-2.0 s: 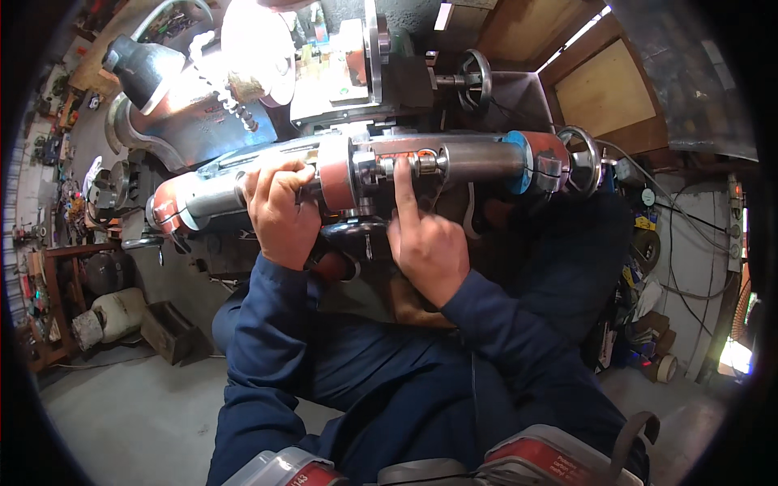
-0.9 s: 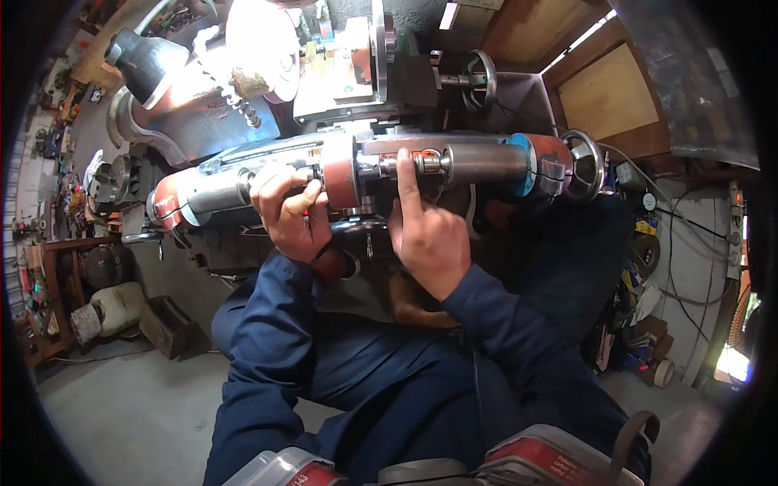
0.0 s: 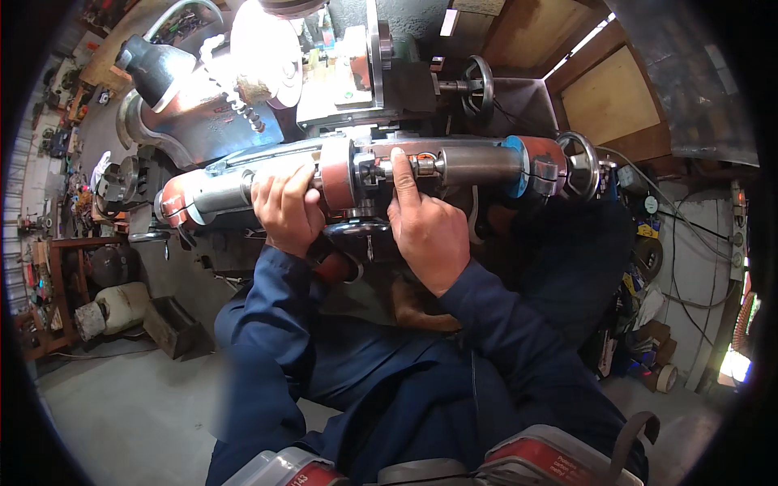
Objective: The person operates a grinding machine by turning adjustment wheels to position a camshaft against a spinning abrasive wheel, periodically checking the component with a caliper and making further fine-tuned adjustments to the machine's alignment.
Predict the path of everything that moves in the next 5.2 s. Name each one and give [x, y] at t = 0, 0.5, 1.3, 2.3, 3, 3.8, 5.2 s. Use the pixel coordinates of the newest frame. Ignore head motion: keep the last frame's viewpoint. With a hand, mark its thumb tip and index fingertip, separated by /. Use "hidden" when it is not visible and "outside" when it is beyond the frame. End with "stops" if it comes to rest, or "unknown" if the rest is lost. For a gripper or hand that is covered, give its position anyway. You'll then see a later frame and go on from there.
steel camshaft with orange pulley: [353, 171] [350, 171] [329, 118] stops
chrome spoked handwheel: [579, 168] [579, 168] [579, 168] [573, 120] [572, 121] [573, 116] [570, 113]
left hand: [313, 180]/[311, 166] [314, 138]/[311, 144] [179, 184]/[176, 181] [184, 117]/[183, 111] [180, 116]/[178, 108] [185, 112]/[183, 105] [194, 107]/[187, 103]
right hand: [399, 201]/[403, 148] [418, 207]/[420, 179] [616, 157]/[595, 150] [595, 87]/[558, 88] [590, 84]/[551, 88] [593, 84]/[559, 87] [575, 70]/[538, 80]

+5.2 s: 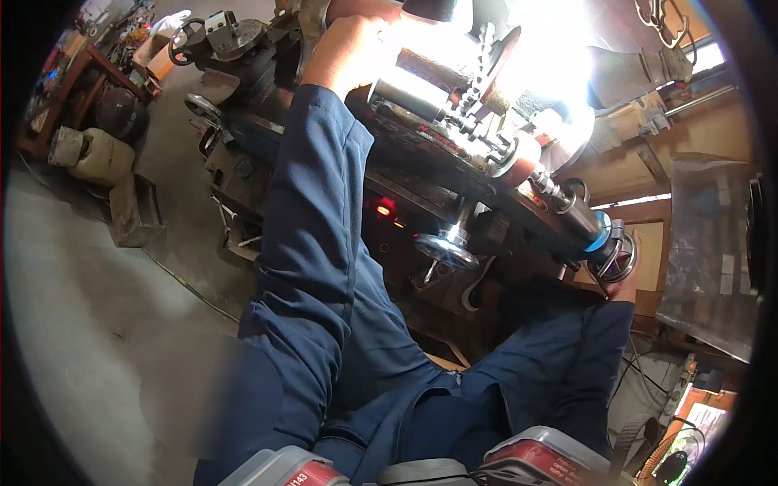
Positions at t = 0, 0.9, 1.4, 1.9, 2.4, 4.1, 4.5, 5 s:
left hand: [400, 44]/[388, 33] [399, 44]/[397, 33] [401, 48]/[391, 35] [310, 124]/[313, 133] [343, 143]/[345, 142] [254, 136]/[240, 125] [295, 141]/[278, 122] [300, 137]/[286, 117]
right hand: [637, 230]/[609, 221] [657, 238]/[651, 214] [646, 262]/[647, 251] [359, 146]/[337, 149] [346, 149]/[346, 149] [436, 297]/[434, 300] [384, 283]/[387, 284] [440, 277]/[445, 278]

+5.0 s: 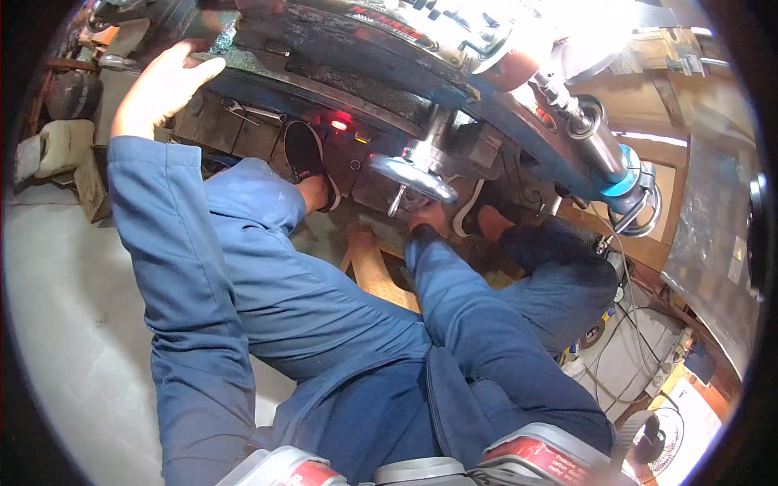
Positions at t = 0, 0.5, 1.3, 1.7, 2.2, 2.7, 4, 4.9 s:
dark sheet-metal splash guard: hidden hidden hidden hidden [214, 225] [161, 149] [385, 77] [385, 77]
left hand: [216, 59]/[204, 41] [227, 54]/[219, 40] [161, 222]/[156, 210] [249, 200]/[251, 193] [203, 258]/[199, 259] [60, 152]/[49, 143] outside outside
right hand: [422, 197]/[428, 197] [423, 193]/[429, 195] [449, 222]/[452, 208] [600, 259]/[624, 244] [592, 259]/[612, 256] [581, 253]/[607, 246] [630, 237]/[654, 234] [605, 114]/[588, 96]

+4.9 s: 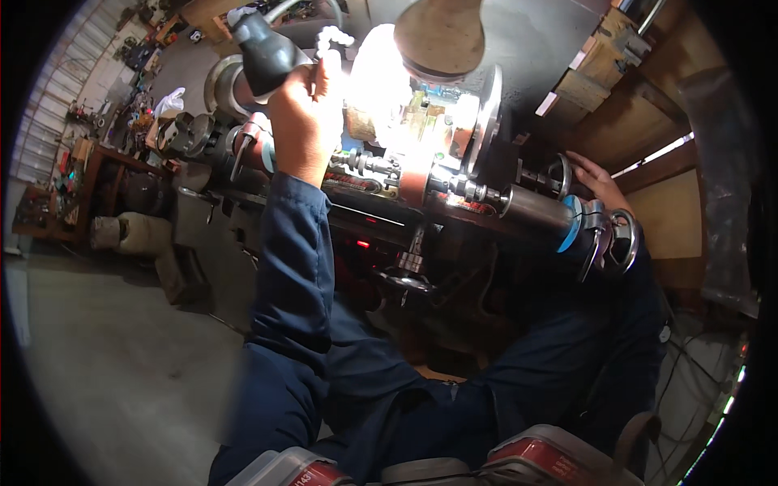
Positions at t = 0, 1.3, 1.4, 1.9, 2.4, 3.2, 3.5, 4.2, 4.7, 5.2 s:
chrome handwheel with crank handle: [406, 281] [406, 281] [406, 281] [408, 279] [402, 289] [393, 294] [386, 300] [418, 280] stops
white segmented coolant hose: [328, 79] [360, 89] [360, 89] [360, 89] [360, 89] [360, 89] [360, 89] [360, 89] [341, 110] [337, 109]
left hand: [332, 59]/[331, 79] [284, 102]/[292, 96] [267, 131]/[278, 127] [408, 271]/[403, 266] [401, 284]/[380, 258] [407, 299]/[411, 299] [380, 309]/[380, 308] [355, 245]/[332, 216] [348, 150]/[324, 122] [347, 155]/[320, 124]
right hand: [581, 163]/[567, 151] [577, 169]/[568, 171] [576, 185]/[574, 196] [669, 211]/[660, 195] [629, 241]/[637, 213] stops

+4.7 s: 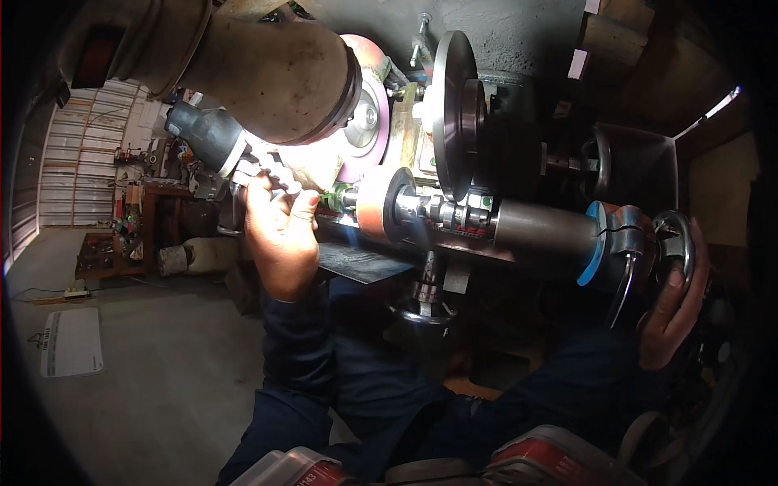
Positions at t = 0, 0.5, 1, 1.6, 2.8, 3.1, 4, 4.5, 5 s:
left hand: [314, 193]/[284, 172] [319, 196]/[286, 171] [306, 191]/[282, 171] [292, 190]/[284, 172] [311, 189]/[288, 178] [303, 192]/[283, 179] [305, 197]/[283, 178] [413, 328]/[385, 306] [419, 297]/[412, 300]

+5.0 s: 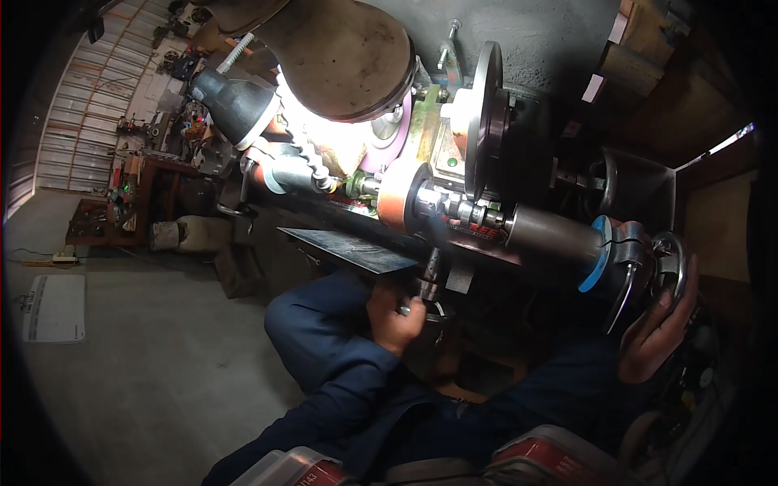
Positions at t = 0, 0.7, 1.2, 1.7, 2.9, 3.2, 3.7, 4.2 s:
chrome spoked handwheel: [667, 271] [671, 269] [667, 255] [668, 255] [665, 257] [668, 255] [669, 261] [664, 264]
left hand: [418, 295]/[411, 297] [399, 274]/[403, 263] [432, 313]/[419, 269] [411, 303]/[414, 264] [276, 126]/[287, 109] [273, 123]/[283, 105] [274, 123]/[281, 107] [273, 125]/[280, 112]
right hand: [674, 291]/[692, 253] [677, 281]/[694, 247] [676, 270]/[694, 240] [677, 266]/[697, 238] [681, 214]/[677, 203] [673, 206]/[667, 210] [681, 243]/[691, 219] [690, 167]/[685, 166]

